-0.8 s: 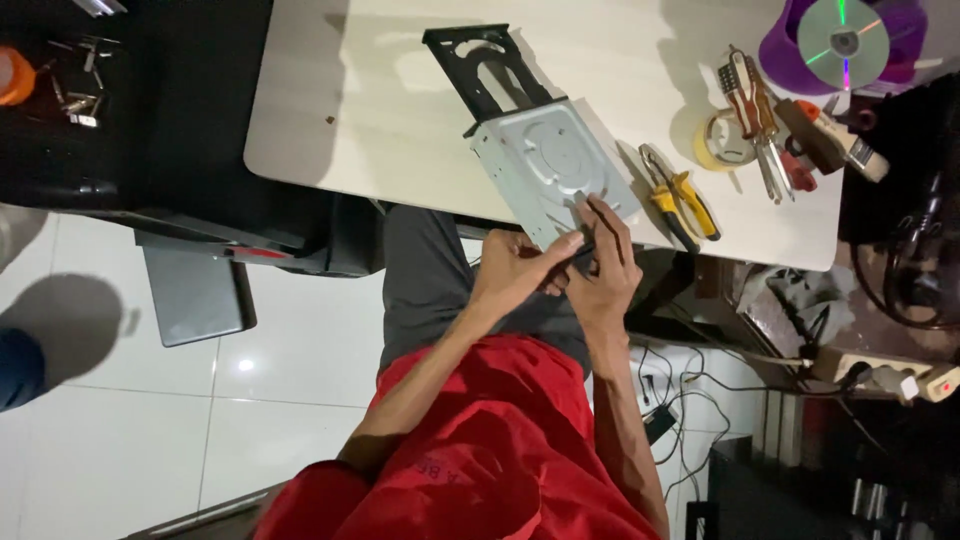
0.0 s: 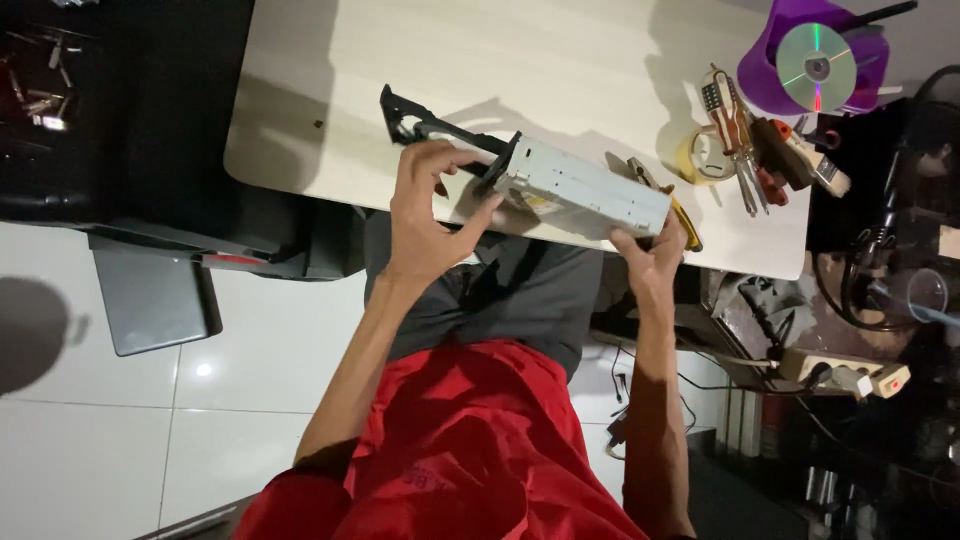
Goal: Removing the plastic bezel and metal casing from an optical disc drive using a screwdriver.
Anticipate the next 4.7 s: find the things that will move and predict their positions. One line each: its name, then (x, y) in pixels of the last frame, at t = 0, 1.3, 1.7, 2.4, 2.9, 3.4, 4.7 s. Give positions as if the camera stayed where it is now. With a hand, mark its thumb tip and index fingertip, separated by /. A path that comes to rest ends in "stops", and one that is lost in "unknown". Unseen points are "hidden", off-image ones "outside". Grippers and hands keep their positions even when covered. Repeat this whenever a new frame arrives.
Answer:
silver optical disc drive with black tray: (558, 180) (550, 191) (551, 195) (589, 210) (537, 160) (549, 176) (568, 168)
small red-handled screwdriver: hidden hidden (589, 255) (605, 246) (623, 225) (631, 225) (601, 135)
left hand: (497, 189)/(474, 154) (517, 224)/(490, 190) (522, 246)/(514, 196) (550, 246)/(534, 188) (547, 164)/(526, 144) (570, 131)/(538, 150) (534, 123)/(534, 101)
right hand: (603, 230)/(635, 195) (663, 213)/(621, 225) (617, 220)/(595, 244) (588, 232)/(593, 211) (602, 217)/(603, 201) (606, 211)/(608, 202) (561, 186)/(603, 183)

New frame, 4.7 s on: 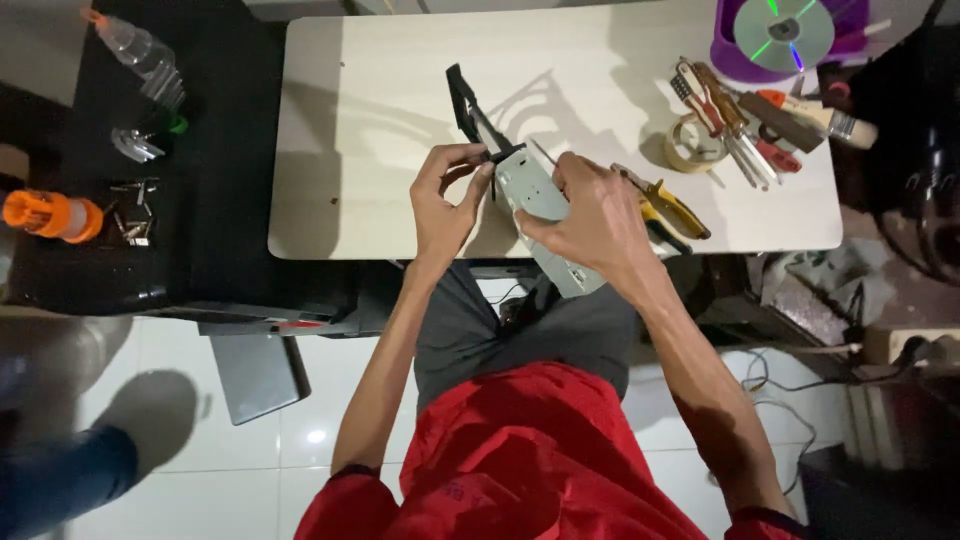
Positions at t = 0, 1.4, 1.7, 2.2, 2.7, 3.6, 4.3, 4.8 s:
silver optical disc drive with black tray: (528, 192) (532, 205) (529, 205) (543, 204) (537, 207) (541, 208) (492, 215) (495, 210)
left hand: (490, 162)/(485, 144) (524, 163)/(513, 139) (524, 163)/(516, 138) (524, 166)/(512, 142) (526, 167)/(516, 141) (524, 158)/(523, 136) (508, 223)/(440, 171) (458, 225)/(418, 193)
right hand: (523, 209)/(562, 197) (564, 193)/(534, 163) (561, 194)/(531, 162) (558, 161)/(539, 155) (558, 183)/(533, 167) (559, 162)/(533, 151) (512, 204)/(486, 183) (467, 254)/(453, 219)

